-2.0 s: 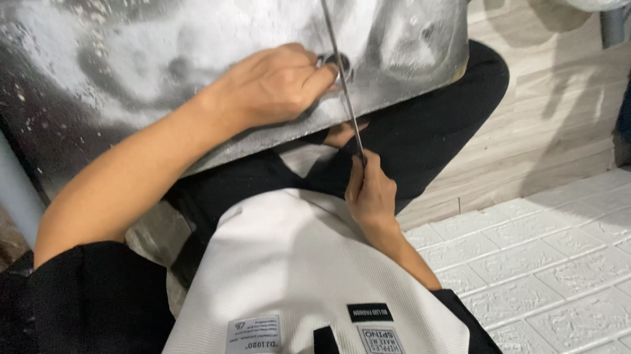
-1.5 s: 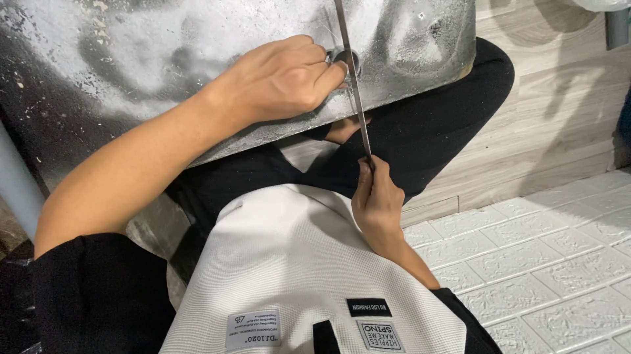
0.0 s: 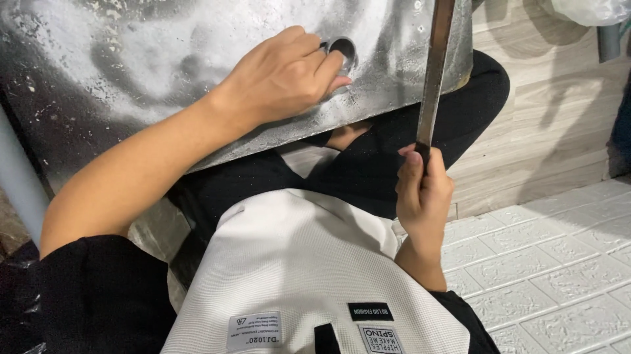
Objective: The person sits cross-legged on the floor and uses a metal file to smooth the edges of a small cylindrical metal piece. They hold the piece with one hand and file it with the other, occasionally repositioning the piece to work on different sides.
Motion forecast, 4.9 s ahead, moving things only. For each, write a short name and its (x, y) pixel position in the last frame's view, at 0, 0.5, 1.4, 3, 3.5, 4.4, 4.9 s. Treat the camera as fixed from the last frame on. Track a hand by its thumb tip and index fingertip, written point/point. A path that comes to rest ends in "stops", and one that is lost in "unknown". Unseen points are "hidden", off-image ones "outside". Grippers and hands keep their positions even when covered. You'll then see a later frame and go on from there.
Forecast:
metal file with black handle: (434, 74) (439, 70) (454, 62) (436, 62) (415, 68) (388, 77) (372, 70)
small grey cylindrical piece: (341, 52) (349, 60) (370, 103) (369, 84) (365, 76) (358, 62) (356, 59)
left hand: (352, 74)/(316, 74) (352, 80)/(352, 77) (348, 53)/(360, 49) (286, 21)/(281, 33) unknown
right hand: (418, 156)/(403, 155) (407, 147)/(396, 150) (363, 117)/(400, 121) (368, 102)/(396, 106) unknown

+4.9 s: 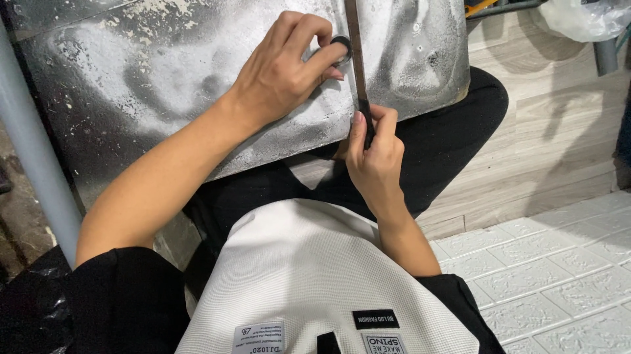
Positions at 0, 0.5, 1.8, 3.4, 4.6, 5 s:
metal file with black handle: (357, 61) (351, 64) (331, 4) outside outside outside
small grey cylindrical piece: (339, 48) (336, 45) outside outside outside outside
left hand: (347, 62)/(331, 54) (342, 56)/(327, 56) outside outside outside (22, 31)/(5, 43)
right hand: (357, 118)/(363, 115) (354, 117)/(360, 115) (351, 57)/(357, 49) outside (342, 12)/(360, 1) (457, 77)/(461, 76)

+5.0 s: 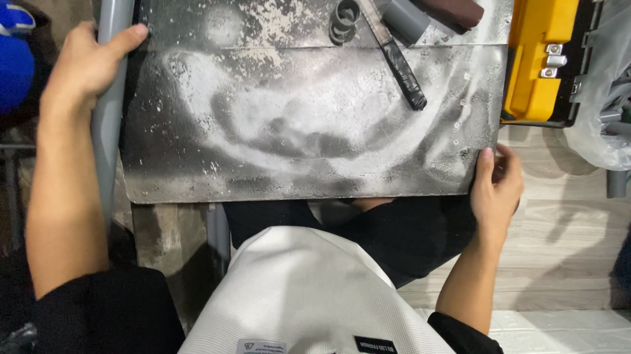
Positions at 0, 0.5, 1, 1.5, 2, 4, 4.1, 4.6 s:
metal file with black handle: (385, 41) (385, 41) (385, 41) (385, 41) (385, 41) (403, 38) (430, 42) (416, 62)
small grey cylindrical piece: (346, 15) (346, 15) (346, 15) (346, 15) (346, 15) (366, 14) (381, 42) (389, 45)
paint-stained metal sheet: (315, 84) (317, 82) (316, 83) (319, 88) (314, 77) (332, 82) stops
long grey PVC pipe: (107, 118) (108, 115) (108, 116) (110, 132) (103, 125) (177, 130) stops
left hand: (142, 31)/(121, 36) (142, 34)/(127, 41) (142, 35)/(128, 44) (136, 28)/(106, 0) (131, 24)/(110, 7) (380, 36)/(379, 22) (382, 53)/(377, 45) (372, 55)/(374, 57)
right hand: (490, 150)/(492, 150) (489, 152)/(490, 138) (489, 155)/(497, 140) (495, 153)/(505, 139) (496, 143)/(506, 126) (409, 60)/(417, 64) (423, 74)/(428, 72) (417, 99)/(417, 89)

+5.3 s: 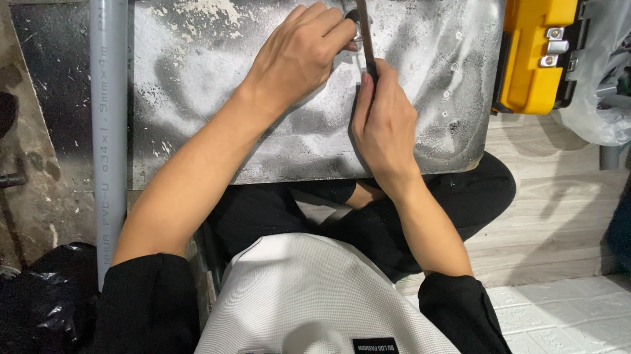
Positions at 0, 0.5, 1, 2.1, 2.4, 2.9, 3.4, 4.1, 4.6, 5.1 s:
metal file with black handle: (367, 41) (363, 44) (365, 47) (367, 49) (365, 51) (365, 50) (359, 56) (363, 46) (365, 54) (366, 50)
right hand: (367, 79)/(370, 67) (366, 84)/(366, 75) (368, 88)/(372, 74) (368, 89)/(371, 74) (369, 91)/(370, 77) (367, 89)/(370, 74) (365, 97)/(366, 84) (365, 90)/(368, 77) (366, 92)/(367, 80) (368, 97)/(372, 82)

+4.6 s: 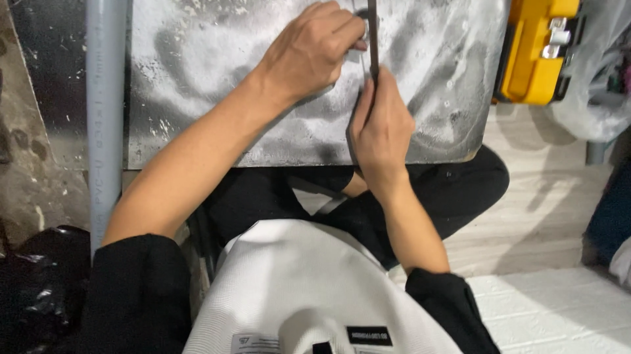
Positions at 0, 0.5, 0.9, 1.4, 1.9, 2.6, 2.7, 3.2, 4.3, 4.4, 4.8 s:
metal file with black handle: (374, 44) (374, 41) (375, 38) (373, 37) (369, 44) (369, 49) (369, 47) (371, 45) (427, 46) (449, 35) (376, 39)
left hand: (357, 33)/(344, 46) (358, 31)/(347, 44) (360, 35)/(346, 49) (359, 37)/(347, 46) (352, 33)/(346, 44) (346, 32)/(340, 47) (344, 35)/(348, 49) (346, 36)/(344, 46) (360, 25)/(343, 40) (359, 24)/(344, 39) (355, 31)/(352, 39)
right hand: (371, 84)/(371, 72) (373, 89)/(376, 73) (372, 81)/(376, 66) (370, 87)/(375, 72) (369, 93)/(374, 77) (368, 100)/(376, 84) (367, 90)/(371, 75) (368, 95)/(375, 79) (408, 89)/(403, 78) (411, 76)/(410, 67) (372, 73)/(369, 66)

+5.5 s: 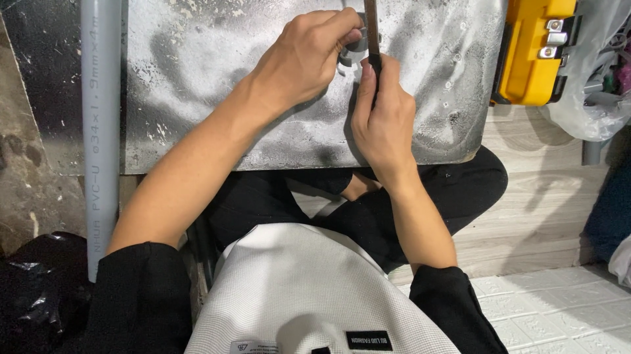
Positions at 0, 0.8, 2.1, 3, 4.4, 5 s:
metal file with black handle: (373, 37) (374, 40) (373, 46) (381, 45) (383, 53) (385, 54)
small grey cylindrical piece: (359, 30) (363, 33) (364, 42) (366, 41) (367, 44) (369, 50)
left hand: (350, 36)/(352, 39) (347, 34)/(351, 45) (348, 42)/(353, 50) (365, 40)/(357, 49) (355, 47)/(355, 56) (365, 52)/(359, 58)
right hand: (368, 72)/(366, 66) (367, 76)/(365, 72) (369, 86)/(371, 86) (376, 80)/(372, 79) (377, 91)/(372, 94) (379, 90)/(373, 89)

